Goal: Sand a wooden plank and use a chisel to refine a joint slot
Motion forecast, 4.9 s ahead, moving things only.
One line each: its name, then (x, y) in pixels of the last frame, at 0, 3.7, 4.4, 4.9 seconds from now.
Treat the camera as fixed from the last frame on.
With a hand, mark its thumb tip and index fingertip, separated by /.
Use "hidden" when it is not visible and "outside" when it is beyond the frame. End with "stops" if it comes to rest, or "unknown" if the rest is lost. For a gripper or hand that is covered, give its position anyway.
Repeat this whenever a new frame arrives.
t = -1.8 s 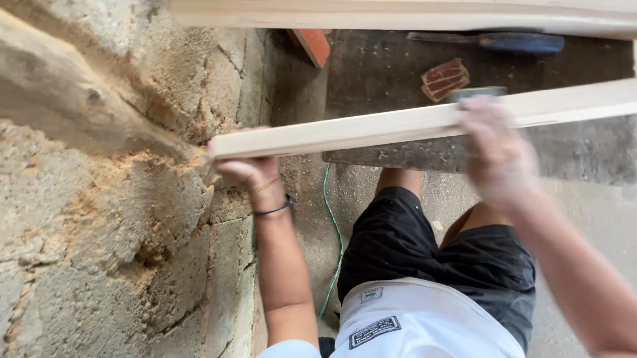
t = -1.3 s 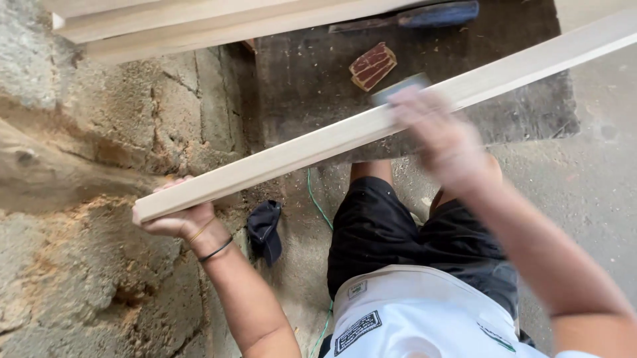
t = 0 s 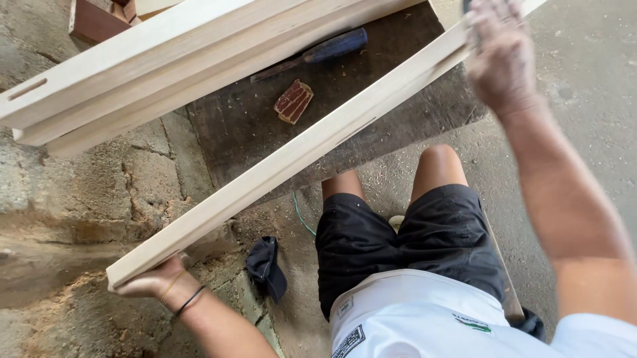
long pale wooden plank with slots: (363, 111) (374, 129) (364, 144) (364, 137)
gray sandpaper pad: (478, 12) (555, 12) outside (588, 17)
left hand: (108, 284)/(127, 260) (353, 161)/(321, 147) (348, 161)/(317, 150) (358, 168)/(326, 131)
right hand: (467, 40)/(458, 24) (557, 44)/(543, 27) outside (619, 23)/(591, 14)

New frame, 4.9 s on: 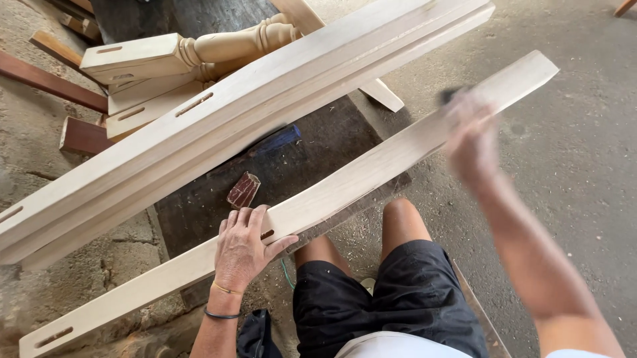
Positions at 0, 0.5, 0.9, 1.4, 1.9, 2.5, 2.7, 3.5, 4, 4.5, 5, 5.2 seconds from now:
long pale wooden plank with slots: (299, 212) (301, 212) (300, 211) (303, 211) (304, 211) (305, 209) (302, 212) (297, 215) (321, 202) (315, 210) (316, 208) (321, 207)
gray sandpaper pad: (454, 97) (524, 52) (529, 52) (538, 48) (515, 72) (543, 56) (432, 132) (458, 96) (405, 146) (325, 196) (336, 204) (439, 139)
left hand: (296, 241)/(265, 210) (296, 239)/(263, 211) (298, 237)/(265, 207) (298, 236)/(266, 207) (297, 238)/(265, 209) (298, 237)/(266, 209) (298, 236)/(266, 212) (298, 242)/(268, 214) (306, 239)/(275, 214) (257, 261)/(223, 241) (224, 279)/(183, 263) (191, 297)/(151, 285)
right hand: (476, 101)/(455, 95) (513, 58)/(510, 59) (524, 58)/(506, 65) (534, 50)/(527, 56) (512, 90)/(518, 71) (539, 72)/(543, 63) (459, 157)/(446, 127) (455, 127)/(446, 107) (409, 155)/(390, 143) (345, 221)/(318, 203) (353, 223)/(335, 204) (440, 164)/(423, 144)

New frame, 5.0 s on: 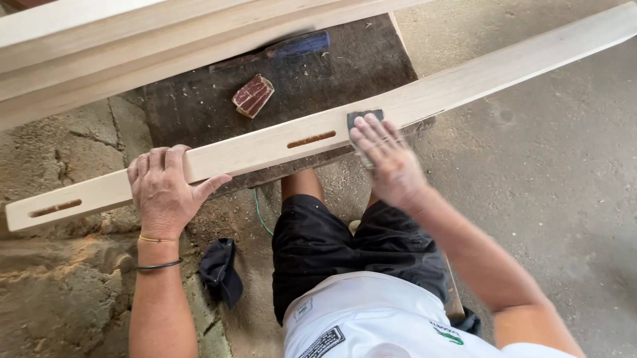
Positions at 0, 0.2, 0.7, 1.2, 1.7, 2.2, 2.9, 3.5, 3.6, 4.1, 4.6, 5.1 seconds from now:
long pale wooden plank with slots: (338, 126) (342, 128) (350, 121) (341, 124) (318, 134) (320, 137) (245, 167) (258, 163) (248, 167) (322, 135) (350, 130) (348, 134)
gray sandpaper pad: (363, 125) (491, 77) (288, 125) (233, 141) (330, 120) (223, 166) (3, 238) (168, 176) (251, 148) (132, 181) (198, 161) (437, 98)
left hand: (226, 181)/(178, 156) (185, 194)/(136, 173) (169, 199)/(125, 174) (128, 206)/(86, 189) (23, 208)/(12, 207) (25, 228)/(45, 213) (38, 228)/(55, 205) (31, 239)/(48, 218) (35, 241)/(51, 223) (34, 236)/(47, 213) (28, 220)/(50, 211) (38, 229)/(48, 206)
right hand: (375, 150)/(365, 124) (481, 104)/(471, 79) (308, 154)/(279, 136) (263, 165)/(226, 149) (336, 151)/(320, 128) (250, 189)/(210, 183) (38, 258)/(5, 261) (209, 199)/(159, 192) (275, 174)/(237, 164) (162, 206)/(126, 190) (209, 196)/(190, 173) (417, 125)/(418, 101)

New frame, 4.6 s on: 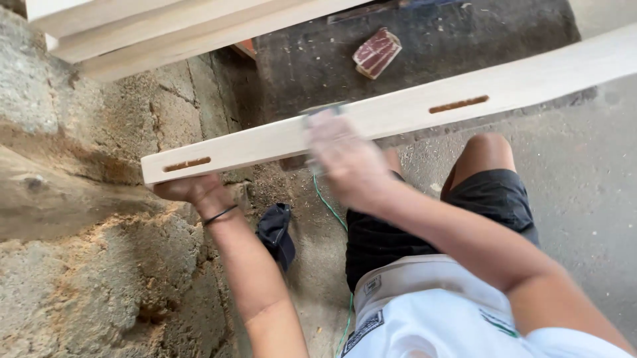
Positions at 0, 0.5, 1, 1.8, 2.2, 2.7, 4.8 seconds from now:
long pale wooden plank with slots: (468, 95) (466, 100) (450, 90) (442, 86) (429, 90) (434, 89) (442, 100)
gray sandpaper pad: (323, 117) (620, 56) outside outside (522, 49) hidden hidden
left hand: (143, 167)/(162, 159) (171, 176)/(171, 155) (170, 162)/(185, 133) (152, 185)/(176, 150) (208, 124)/(229, 99) (269, 89)/(286, 69) (132, 214)/(135, 182)
right hand: (329, 156)/(316, 131) (579, 91)/(587, 60) outside outside (503, 88)/(511, 54) unknown

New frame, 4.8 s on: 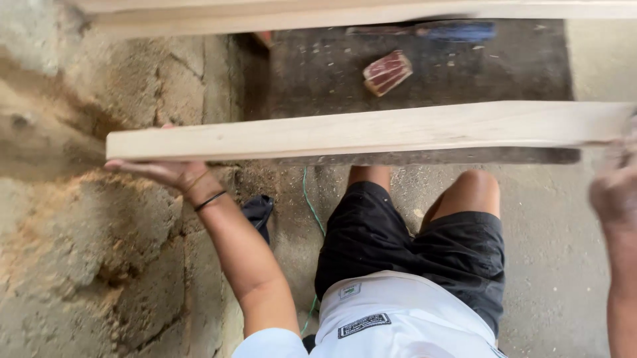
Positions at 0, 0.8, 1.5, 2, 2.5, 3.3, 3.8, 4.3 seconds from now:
long pale wooden plank with slots: (438, 126) (329, 135) (409, 133) (481, 140) (524, 134) (552, 120) (579, 122) (541, 138)
gray sandpaper pad: hidden (87, 149) (274, 131) outside outside outside outside outside
left hand: (111, 167)/(123, 137) (106, 153)/(117, 137) (163, 160)/(170, 150) (237, 208)/(236, 193) (295, 208)/(298, 190) (311, 250)/(305, 227) (420, 264)/(414, 215) (456, 314)/(431, 229)

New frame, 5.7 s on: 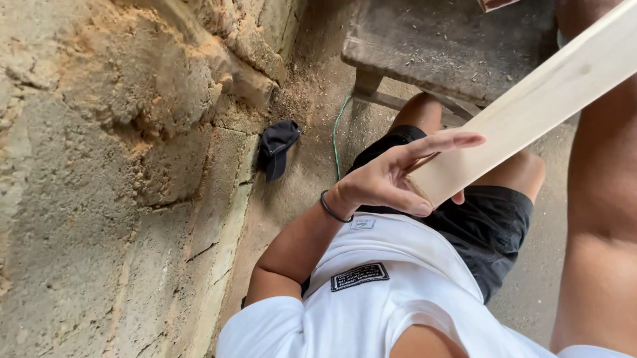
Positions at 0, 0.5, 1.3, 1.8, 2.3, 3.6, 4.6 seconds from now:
long pale wooden plank with slots: (542, 99) (534, 77) (558, 51) (532, 57) (462, 67) (385, 70) (411, 74)
chisel with dark blue handle: hidden hidden outside (615, 120) (424, 131) (322, 165) (317, 153)
left hand: (428, 212)/(468, 144) (401, 163)/(427, 110) (303, 75)/(304, 82) (301, 16)/(305, 26) (294, 56)/(312, 50) (296, 103)/(307, 55) (309, 84)/(314, 60)

